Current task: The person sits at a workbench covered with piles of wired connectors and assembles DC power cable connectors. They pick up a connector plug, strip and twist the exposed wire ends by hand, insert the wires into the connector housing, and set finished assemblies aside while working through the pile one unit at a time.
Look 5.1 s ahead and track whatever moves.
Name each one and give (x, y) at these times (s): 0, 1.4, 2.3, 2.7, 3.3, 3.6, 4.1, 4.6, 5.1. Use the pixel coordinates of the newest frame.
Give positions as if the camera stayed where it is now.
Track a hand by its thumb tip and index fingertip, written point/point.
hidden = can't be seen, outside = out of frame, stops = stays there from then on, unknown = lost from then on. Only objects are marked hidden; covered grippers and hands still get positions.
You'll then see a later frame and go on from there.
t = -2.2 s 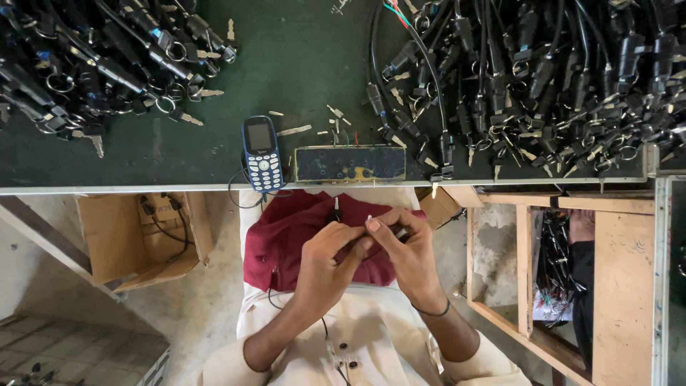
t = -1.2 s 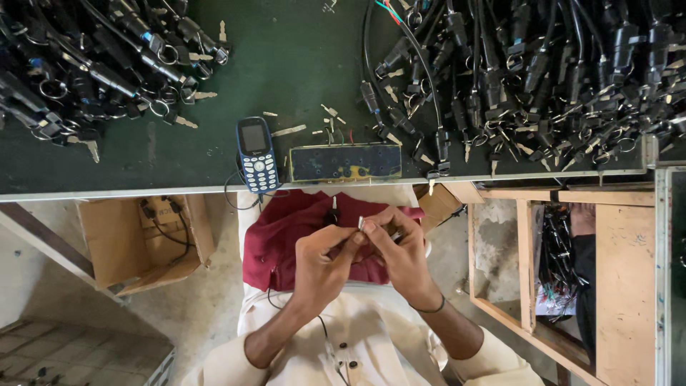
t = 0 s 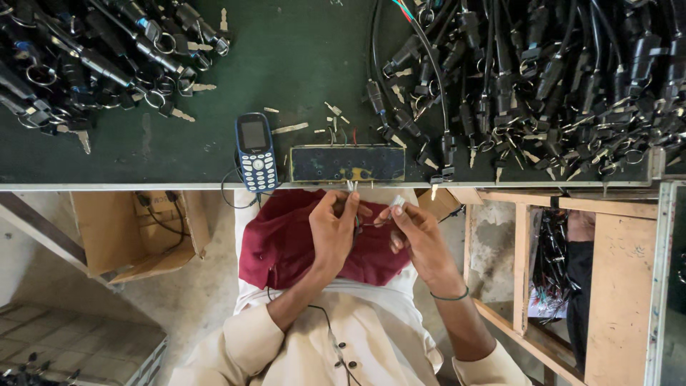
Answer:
black ignition switch with cable: (355, 223) (353, 233) (347, 235) (341, 235) (341, 240) (333, 237) (370, 253) (382, 238) (382, 235)
left hand: (356, 192)/(358, 204) (359, 188)/(352, 194) (353, 195)/(351, 196) (334, 189)/(335, 189) (337, 186)/(337, 194) (339, 183)/(334, 186) (328, 242)/(323, 236) (381, 250)/(373, 233) (383, 249)/(375, 232)
right hand: (398, 209)/(386, 218) (367, 186)/(357, 198) (358, 186)/(353, 194) (344, 192)/(344, 195) (359, 195)/(345, 185) (315, 224)/(307, 219) (373, 256)/(370, 251) (399, 249)/(402, 229) (407, 245)/(406, 233)

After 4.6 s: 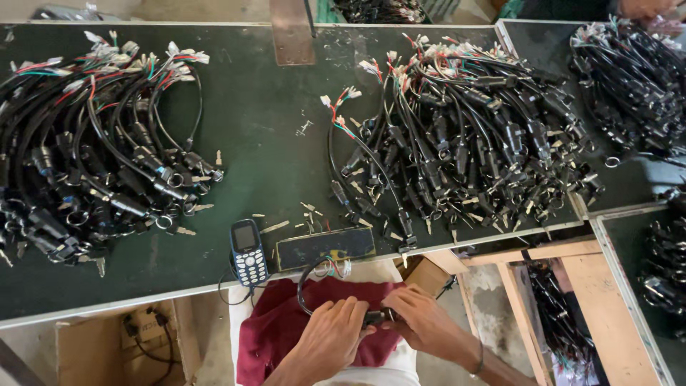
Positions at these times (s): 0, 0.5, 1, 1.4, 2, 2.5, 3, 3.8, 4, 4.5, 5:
black ignition switch with cable: (370, 318) (369, 316) (373, 326) (361, 307) (355, 306) (342, 301) (349, 305) (347, 313) (359, 309) (307, 234) (208, 183)
keys on a ring: (389, 315) (388, 315) (393, 325) (432, 273) (410, 274) (392, 270) (383, 282) (371, 301) (374, 289) (302, 231) (221, 166)
left hand: (371, 330)/(360, 315) (372, 329)/(362, 314) (373, 339)/(367, 317) (371, 322)/(363, 295) (363, 316)/(357, 296) (357, 307)/(349, 286) (367, 313)/(356, 296) (365, 323)/(359, 312) (365, 325)/(356, 307) (291, 239)/(290, 236) (316, 297)/(313, 267)
right hand: (388, 327)/(386, 306) (395, 321)/(390, 309) (401, 333)/(401, 324) (424, 276)/(418, 265) (393, 277)/(394, 270) (380, 277)/(375, 271) (373, 285)/(376, 271) (376, 306)/(372, 296) (368, 292)/(369, 280) (518, 220)/(505, 201) (370, 142)/(381, 138)

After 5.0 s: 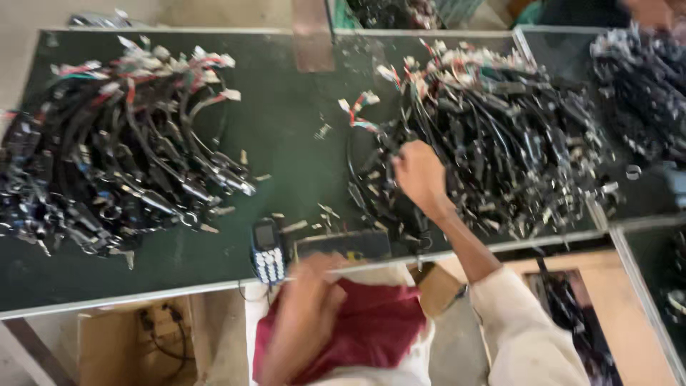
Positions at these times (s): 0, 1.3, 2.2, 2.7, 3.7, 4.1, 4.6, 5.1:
black ignition switch with cable: (417, 214) (350, 310) (352, 322) (354, 330) (339, 326) (348, 330) stops
left hand: (331, 295)/(329, 266) (354, 286)/(368, 291) (359, 297)/(365, 308) (363, 300)/(368, 311) (334, 293)/(341, 295) (352, 282)/(354, 292) (351, 280)/(358, 288) (348, 277)/(360, 285)
right hand: (387, 146)/(398, 142) (375, 268)/(364, 266) (366, 280)/(357, 286) (373, 286)/(363, 288) (388, 287)/(375, 277) (389, 280)/(380, 294) stops

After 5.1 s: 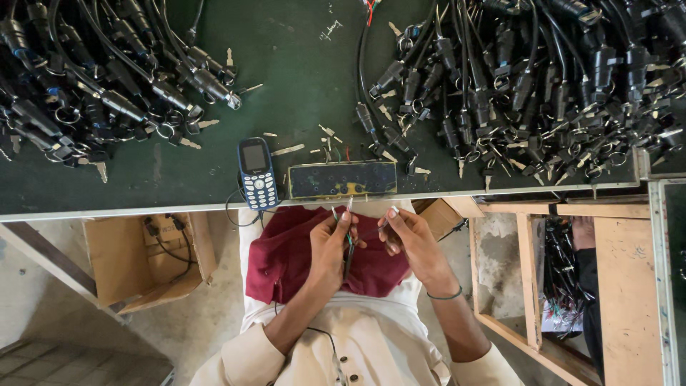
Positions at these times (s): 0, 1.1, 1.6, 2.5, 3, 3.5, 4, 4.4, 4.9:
black ignition switch with cable: (347, 255) (341, 255) (341, 257) (350, 258) (343, 260) (342, 257) (341, 257) (342, 257) (394, 251)
left hand: (349, 206)/(360, 216) (339, 199)/(338, 218) (342, 200)/(347, 219) (349, 208)/(351, 222) (352, 204)/(341, 216) (334, 198)/(334, 208) (341, 198)/(334, 220) (343, 195)/(338, 224) (358, 259)/(360, 242)
right hand: (392, 211)/(381, 226) (357, 211)/(363, 224) (362, 204)/(367, 224) (351, 201)/(350, 207) (357, 199)/(351, 209) (341, 205)/(337, 197) (350, 201)/(340, 198) (343, 250)/(331, 243) (385, 257)/(377, 242)

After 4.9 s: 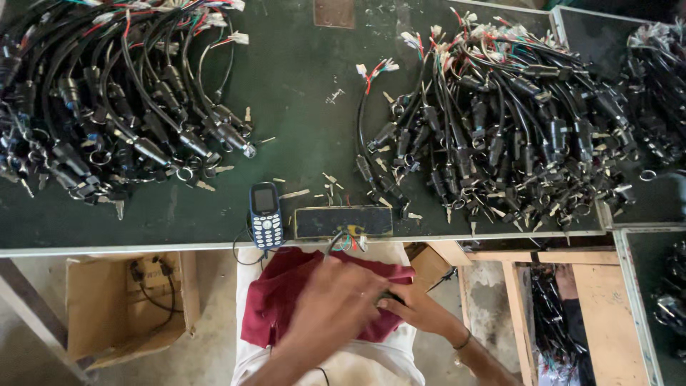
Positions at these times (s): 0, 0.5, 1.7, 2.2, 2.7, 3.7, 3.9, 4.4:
black ignition switch with cable: (386, 296) (377, 285) (382, 277) (380, 280) (383, 279) (383, 290) (386, 297) (360, 258)
keys on a ring: hidden (394, 288) (414, 262) (437, 254) (425, 274) (407, 288) (413, 301) (343, 246)
left hand: (352, 304)/(354, 286) (375, 297)/(366, 288) (384, 294)/(388, 271) (390, 290)/(385, 275) (391, 290)/(387, 272) (376, 299)/(382, 281) (384, 312)/(395, 289) (348, 235)/(347, 213)
right hand: (378, 303)/(369, 288) (388, 288)/(392, 277) (407, 257)/(393, 246) (424, 246)/(416, 247) (421, 273)/(417, 284) (393, 287)/(406, 297) (410, 289)/(409, 304) (495, 242)/(477, 246)

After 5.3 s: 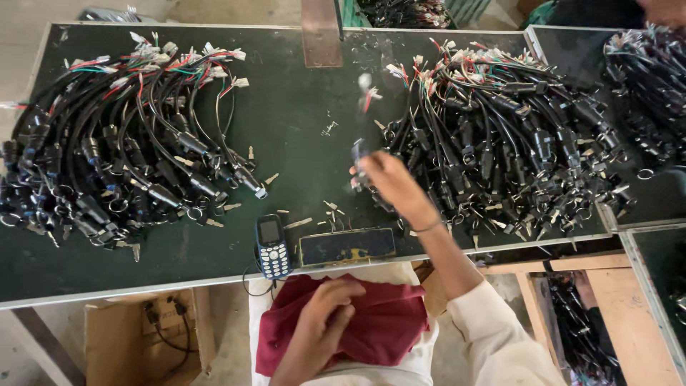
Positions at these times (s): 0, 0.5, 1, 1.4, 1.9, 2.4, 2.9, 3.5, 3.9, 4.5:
black ignition switch with cable: (364, 172) (348, 331) (328, 346) (352, 308) (353, 306) (355, 305) (355, 306) (353, 314) stops
left hand: (351, 308)/(356, 285) (355, 264)/(371, 260) (330, 296)/(342, 295) (310, 292)/(319, 269) (352, 288)/(366, 292) (362, 298)/(373, 304) (368, 301)/(369, 294) (370, 303)/(375, 302) (368, 305)/(369, 307) (362, 301)/(366, 301)
right hand: (354, 160)/(351, 165) (356, 336)/(348, 329) (337, 361)/(322, 348) (347, 328)/(344, 317) (373, 279)/(367, 265) (390, 291)/(379, 281) (394, 277)/(385, 264) (378, 283)/(371, 281) (372, 290)/(363, 292) (384, 286)/(370, 283)

